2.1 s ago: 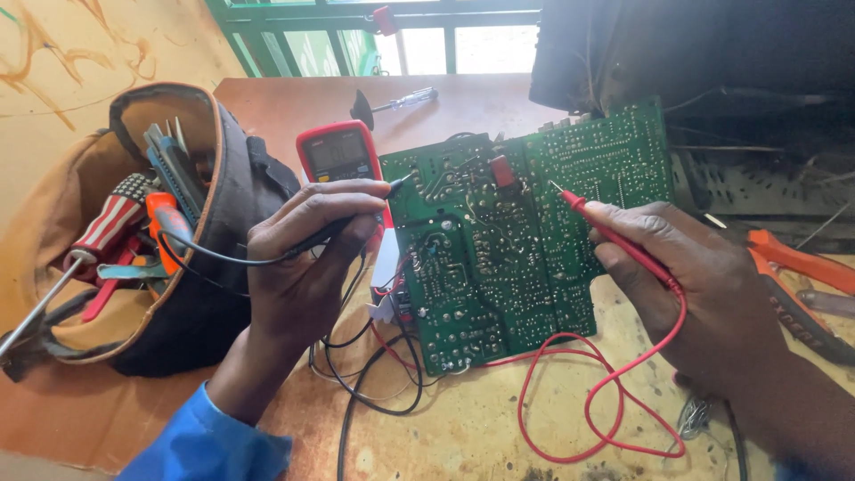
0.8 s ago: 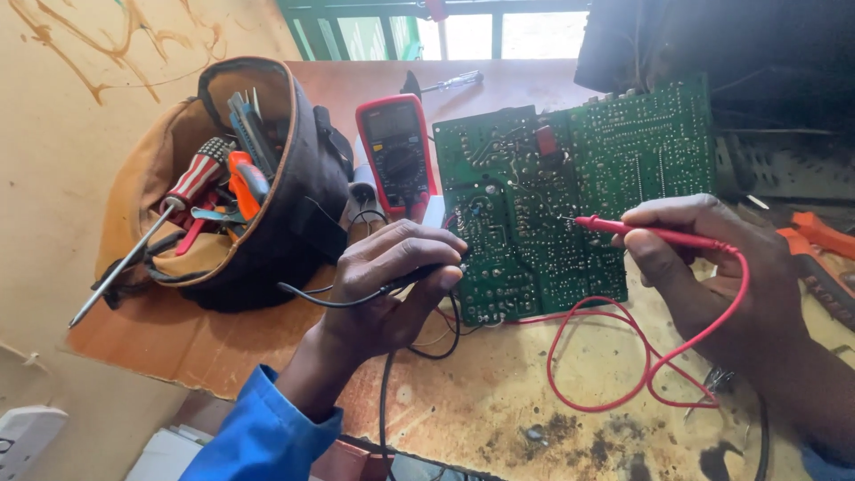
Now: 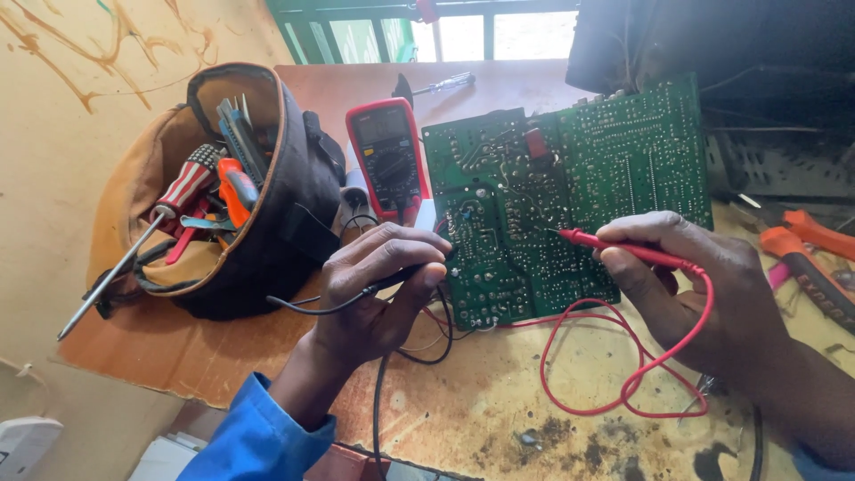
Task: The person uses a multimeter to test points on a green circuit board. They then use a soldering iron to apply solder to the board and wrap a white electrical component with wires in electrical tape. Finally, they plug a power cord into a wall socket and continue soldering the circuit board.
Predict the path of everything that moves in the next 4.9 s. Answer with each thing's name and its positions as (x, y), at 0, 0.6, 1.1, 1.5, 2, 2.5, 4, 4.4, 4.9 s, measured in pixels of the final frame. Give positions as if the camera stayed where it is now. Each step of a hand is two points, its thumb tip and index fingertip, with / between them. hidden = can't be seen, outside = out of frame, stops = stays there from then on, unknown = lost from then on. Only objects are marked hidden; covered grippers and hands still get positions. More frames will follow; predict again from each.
red multimeter probe: (624, 250) (624, 250) (623, 251) (622, 250) (619, 253) (680, 206) (724, 238) stops
black multimeter probe: (403, 274) (402, 273) (403, 274) (402, 274) (402, 275) (542, 253) (673, 298) stops
left hand: (439, 270)/(442, 267) (440, 267)/(442, 266) (441, 266)/(443, 266) (440, 266)/(442, 266) (443, 269)/(444, 268) (580, 285)/(604, 257) outside outside outside
right hand: (608, 256)/(603, 241) (604, 255)/(599, 240) (601, 263)/(596, 242) (600, 263)/(595, 241) (598, 266)/(588, 243) (667, 217)/(660, 195) outside outside outside

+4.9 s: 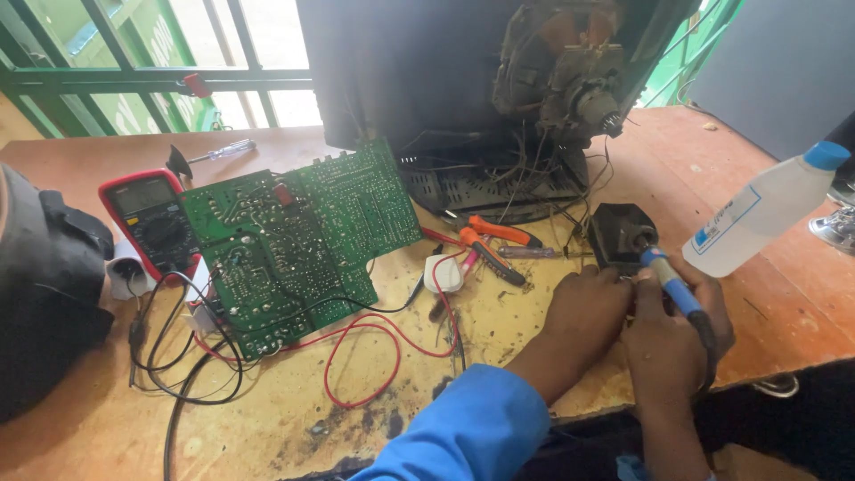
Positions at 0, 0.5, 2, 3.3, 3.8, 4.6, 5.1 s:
blue soldering iron: (665, 275) (661, 292) (362, 298) (318, 298) (319, 303) (314, 305) (327, 301)
white boxy electrical component with wires: (199, 282) (199, 282) (198, 254) (189, 256) (192, 256) (188, 263) (185, 268)
left hand: (620, 300)/(620, 300) (630, 302)/(625, 307) (203, 267)/(191, 284) (192, 266)/(170, 292) (193, 264)/(179, 289) (195, 259)/(197, 273) (155, 247)/(166, 267)
right hand: (652, 274)/(670, 258) (648, 297)/(657, 273) (382, 331)/(369, 280) (335, 327)/(314, 286) (339, 333)/(318, 290) (332, 333)/(311, 293) (348, 328)/(330, 288)

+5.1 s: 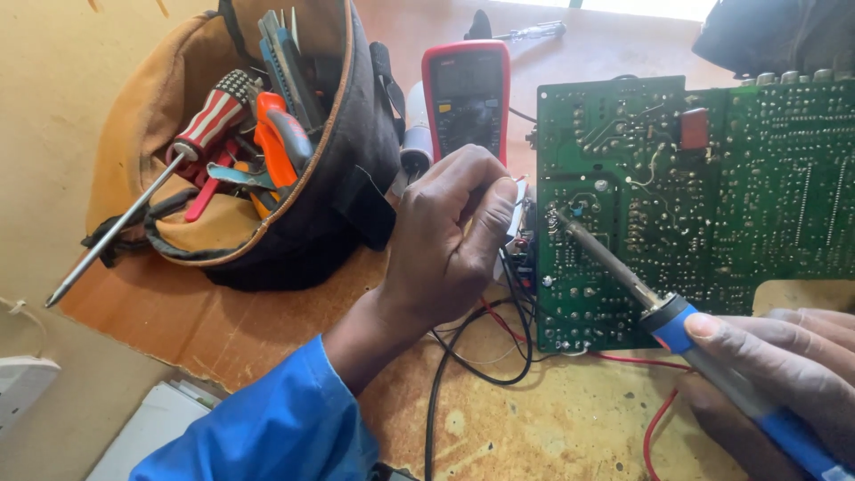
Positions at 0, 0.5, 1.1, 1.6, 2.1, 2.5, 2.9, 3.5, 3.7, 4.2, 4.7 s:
blue soldering iron: (681, 331) (705, 327) (797, 337) outside outside hidden hidden hidden hidden outside hidden
white boxy electrical component with wires: (514, 214) (506, 225) (507, 216) (497, 193) (493, 92) outside outside outside outside outside outside
left hand: (508, 179)/(500, 209) (517, 175)/(451, 226) (522, 243)/(488, 216) (484, 207)/(460, 192) (435, 102)/(463, 113) outside outside outside outside outside outside
right hand: (693, 382)/(703, 319) (684, 372)/(712, 304) (683, 352)/(701, 322) (690, 352)/(708, 321) (716, 345)/(745, 310) outside outside outside outside outside outside

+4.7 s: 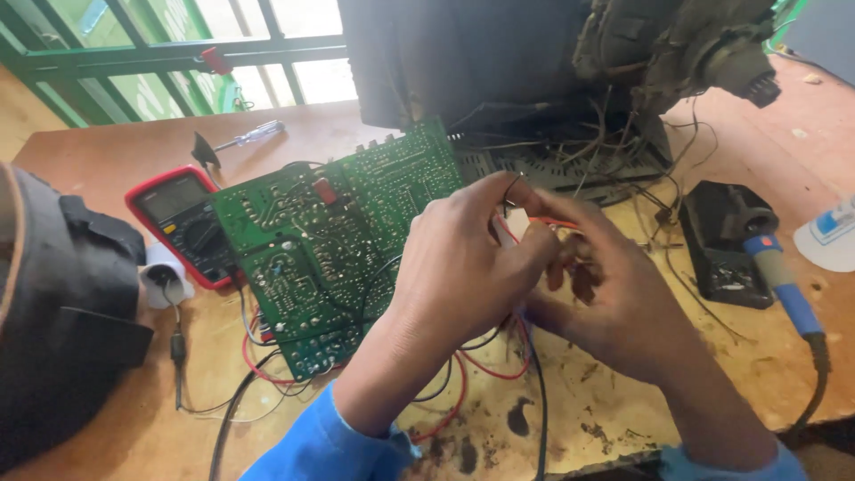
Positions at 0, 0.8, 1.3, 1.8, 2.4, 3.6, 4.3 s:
white boxy electrical component with wires: (516, 227) (397, 237) (389, 228) (390, 224) (391, 233) (412, 251) (406, 251)
left hand: (539, 235)/(534, 229) (402, 262)/(413, 195) (386, 261)/(407, 217) (395, 245)/(389, 225) (388, 249)/(389, 230) (422, 261)/(412, 199) (414, 263)/(413, 213)
right hand: (511, 297)/(523, 201) (420, 222)/(408, 162) (430, 238)/(429, 191) (421, 242)/(427, 241) (419, 243)/(425, 261) (437, 217)/(436, 222) (426, 246)/(423, 235)

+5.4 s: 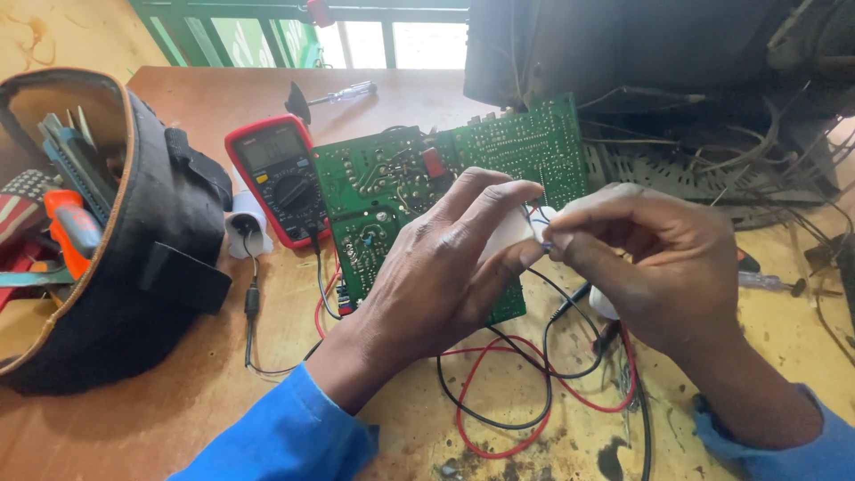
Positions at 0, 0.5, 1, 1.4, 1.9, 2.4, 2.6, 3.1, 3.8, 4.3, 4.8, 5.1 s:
white boxy electrical component with wires: (517, 232) (517, 245) (517, 245) (515, 247) (514, 250) (518, 259) (512, 252) (508, 248) (518, 252) (513, 254) (509, 255) (508, 262)
left hand: (536, 249)/(540, 189) (539, 257)/(543, 218) (541, 260)/(538, 229) (542, 262)/(537, 225) (544, 267)/(541, 211) (546, 278)/(548, 224) (541, 270)/(538, 222) (533, 264)/(536, 217) (537, 260)/(537, 241) (545, 274)/(520, 216) (533, 276)/(520, 231) (547, 282)/(530, 235)
right hand: (552, 239)/(553, 226) (548, 245)/(541, 244) (544, 242)/(565, 222) (547, 250)/(551, 235) (549, 252)/(550, 228) (546, 253)/(564, 227) (550, 247)/(560, 224) (556, 237)/(542, 226) (583, 224)/(544, 204) (560, 242)/(542, 216) (541, 245)/(539, 219) (546, 246)/(544, 227)

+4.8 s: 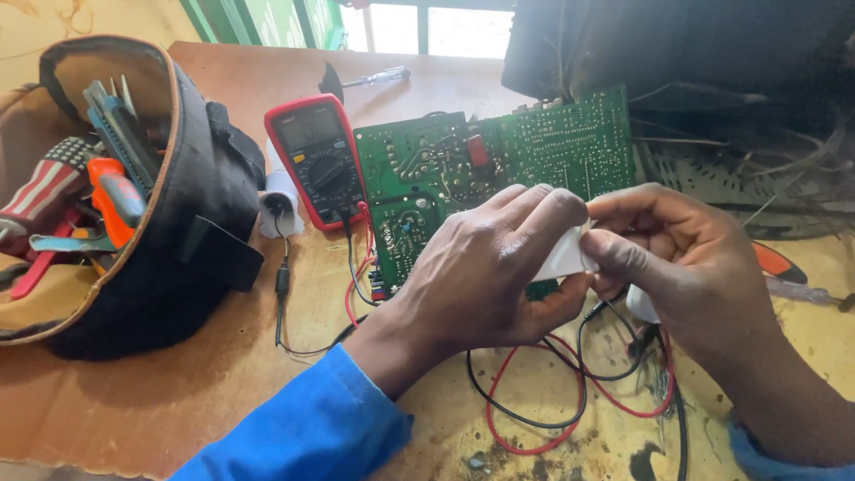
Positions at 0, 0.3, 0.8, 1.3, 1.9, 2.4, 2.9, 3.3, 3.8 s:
white boxy electrical component with wires: (564, 253) (574, 259) (574, 267) (569, 265) (609, 277) (597, 266) (584, 254) (574, 245) (574, 245)
left hand: (581, 276)/(572, 228) (599, 283)/(584, 233) (592, 292)/(577, 245) (581, 290)/(569, 241) (614, 293)/(633, 224) (437, 153)/(446, 160) (373, 243)/(360, 265) (397, 365)/(394, 354) (408, 354)/(400, 308)
right hand: (585, 244)/(583, 217) (591, 246)/(588, 226) (581, 262)/(586, 231) (582, 281)/(577, 231) (597, 250)/(601, 213) unknown

